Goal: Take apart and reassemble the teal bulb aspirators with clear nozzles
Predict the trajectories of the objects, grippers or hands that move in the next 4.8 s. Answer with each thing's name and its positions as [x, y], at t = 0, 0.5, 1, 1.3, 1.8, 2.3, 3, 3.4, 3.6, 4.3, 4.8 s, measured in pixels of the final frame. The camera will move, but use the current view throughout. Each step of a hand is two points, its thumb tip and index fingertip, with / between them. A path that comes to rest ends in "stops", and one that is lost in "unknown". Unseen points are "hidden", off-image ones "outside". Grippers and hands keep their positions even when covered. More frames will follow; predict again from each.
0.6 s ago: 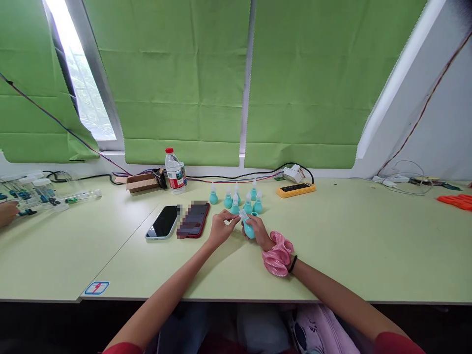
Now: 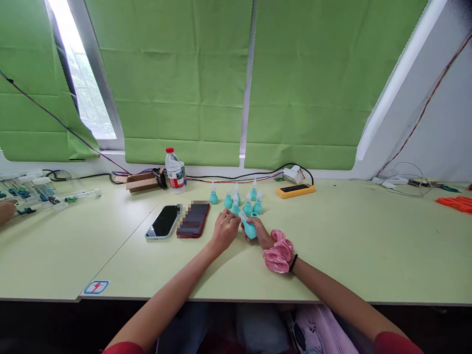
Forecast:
teal aspirator bulb: hidden hidden hidden [257, 226] [259, 221] [251, 230] [247, 236] [257, 227] [270, 210] [263, 218] [264, 218]
clear aspirator nozzle: hidden hidden [245, 215] [245, 215] [250, 210] [239, 222] [235, 231] [226, 216] hidden hidden hidden
left hand: [240, 219]/[243, 223] [239, 219]/[242, 223] [240, 214]/[243, 218] [241, 214]/[243, 219] [236, 225]/[239, 228] [235, 214]/[236, 223] [243, 220]/[233, 229] [226, 207]/[226, 220] [239, 216]/[234, 219] [246, 229]/[242, 219] [242, 231]/[242, 223]

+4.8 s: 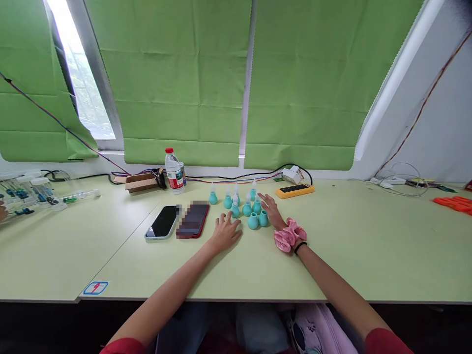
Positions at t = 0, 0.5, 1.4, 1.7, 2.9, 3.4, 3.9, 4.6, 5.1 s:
teal aspirator bulb: [257, 207] [256, 208] [248, 229] [248, 228] [249, 227] [250, 227] [249, 229] [248, 224] [250, 228]
clear aspirator nozzle: [257, 198] [259, 198] [237, 215] [238, 216] [239, 217] [237, 218] [237, 221] [240, 215] [241, 217]
left hand: [242, 231]/[241, 223] [241, 227]/[242, 223] [239, 230]/[237, 223] [236, 227]/[237, 218] [241, 228]/[228, 209] [227, 211]/[234, 210] [234, 212]/[234, 216] [239, 217]/[239, 220] [238, 216]/[240, 222]
right hand: [262, 202]/[259, 194] [259, 205]/[254, 203] [244, 230]/[237, 227] [244, 229]/[238, 225] [245, 228]/[239, 224] [247, 232]/[240, 229] [245, 231]/[239, 230] [246, 227]/[244, 216] [248, 223]/[248, 218]

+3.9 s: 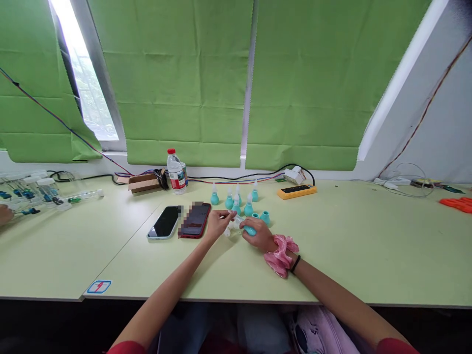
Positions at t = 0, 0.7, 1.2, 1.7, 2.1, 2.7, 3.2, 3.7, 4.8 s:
left hand: [235, 213]/[236, 217] [241, 218]/[240, 220] [239, 217]/[242, 223] [238, 221]/[240, 224] [238, 219]/[240, 219] [237, 224]/[238, 229] [236, 221]/[236, 227] [233, 226]/[235, 229] unknown
right hand: [246, 232]/[240, 230] [247, 227]/[245, 217] [249, 224]/[249, 219] [246, 228]/[247, 220] [248, 225]/[249, 218] [247, 228]/[246, 222] [244, 226]/[241, 218] [247, 226]/[245, 217] [234, 236]/[235, 232]

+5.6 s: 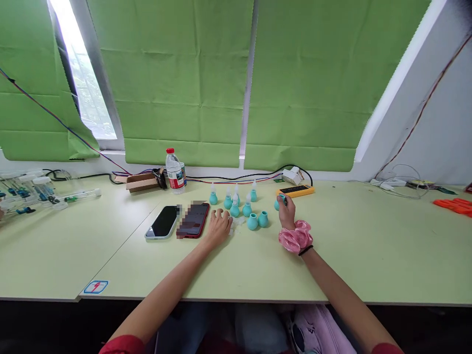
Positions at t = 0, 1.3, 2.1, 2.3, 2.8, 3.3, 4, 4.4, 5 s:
teal aspirator bulb: [280, 203] [268, 212] stops
teal aspirator bulb: [235, 211] [233, 213] [250, 222] [250, 221] [250, 222] [250, 223] [247, 228] [248, 228] [251, 221]
clear aspirator nozzle: [235, 201] [230, 200] [242, 212] [243, 212] [242, 212] [242, 213] [236, 220] [237, 222] [241, 216]
left hand: [232, 219]/[232, 221] [232, 201]/[229, 199] [241, 215]/[244, 217] [242, 217]/[243, 215] [241, 218]/[243, 217] [239, 216]/[242, 217] [236, 209]/[233, 218] [230, 204]/[226, 220] [238, 215]/[240, 216]
right hand: [280, 197]/[278, 195] [260, 210]/[265, 202] [244, 222]/[246, 219] [245, 222]/[247, 220] [245, 222]/[247, 220] [245, 223]/[247, 221] [242, 228]/[241, 221] [243, 228]/[242, 219] [245, 222]/[246, 215]

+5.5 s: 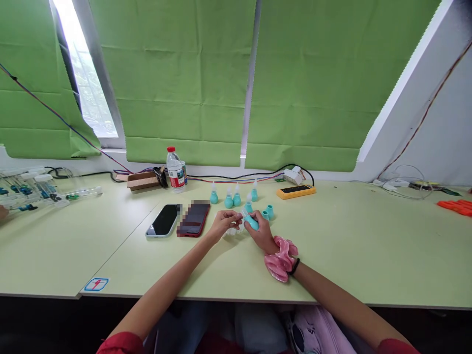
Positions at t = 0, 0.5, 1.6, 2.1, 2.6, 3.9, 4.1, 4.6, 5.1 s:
teal aspirator bulb: [251, 222] [251, 223] [253, 226] [247, 233] [252, 208] [257, 200] stops
teal aspirator bulb: [248, 207] [248, 207] [248, 207] [248, 207] [248, 207] [248, 207] [247, 208] [254, 242] [248, 242]
clear aspirator nozzle: [244, 215] [245, 214] [244, 217] [237, 223] [232, 198] hidden hidden hidden hidden
clear aspirator nozzle: [249, 198] [249, 198] [249, 198] [249, 198] [249, 198] [249, 198] [248, 198] [247, 240] [237, 230]
left hand: [243, 215]/[244, 221] [243, 216]/[244, 218] [235, 220]/[237, 222] [246, 216]/[231, 227] [240, 186]/[229, 199] [221, 214]/[227, 212] [229, 209]/[232, 211] [233, 233]/[229, 235] [230, 213]/[227, 225]
right hand: [246, 222]/[249, 220] [246, 222]/[248, 218] [247, 218]/[250, 218] [236, 231]/[244, 229] [242, 200]/[242, 209] [251, 195]/[251, 190] [244, 200]/[246, 201] [242, 230]/[244, 231] [243, 236]/[240, 226]

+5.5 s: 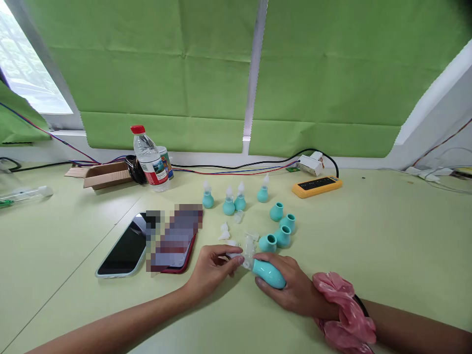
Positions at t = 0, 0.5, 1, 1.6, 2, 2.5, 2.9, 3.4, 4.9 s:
teal aspirator bulb: [270, 274] [269, 264] [267, 265] [265, 269] [268, 267] [270, 270] [267, 280] [283, 346] [259, 218]
clear aspirator nozzle: [247, 262] [247, 255] [247, 259] [244, 261] [244, 256] [245, 261] [242, 275] [241, 341] hidden
left hand: [244, 260]/[244, 257] [240, 254]/[249, 247] [241, 261]/[248, 260] [240, 261]/[240, 269] [242, 253]/[238, 260] [234, 240]/[233, 243] [252, 282]/[246, 270] [251, 295]/[235, 353] [241, 269]/[254, 250]
right hand: [262, 279]/[253, 261] [258, 269]/[255, 257] [254, 268]/[252, 262] [255, 274]/[250, 259] [257, 272]/[253, 258] [258, 277]/[255, 263] [254, 301]/[252, 273] outside [238, 195]/[243, 196]

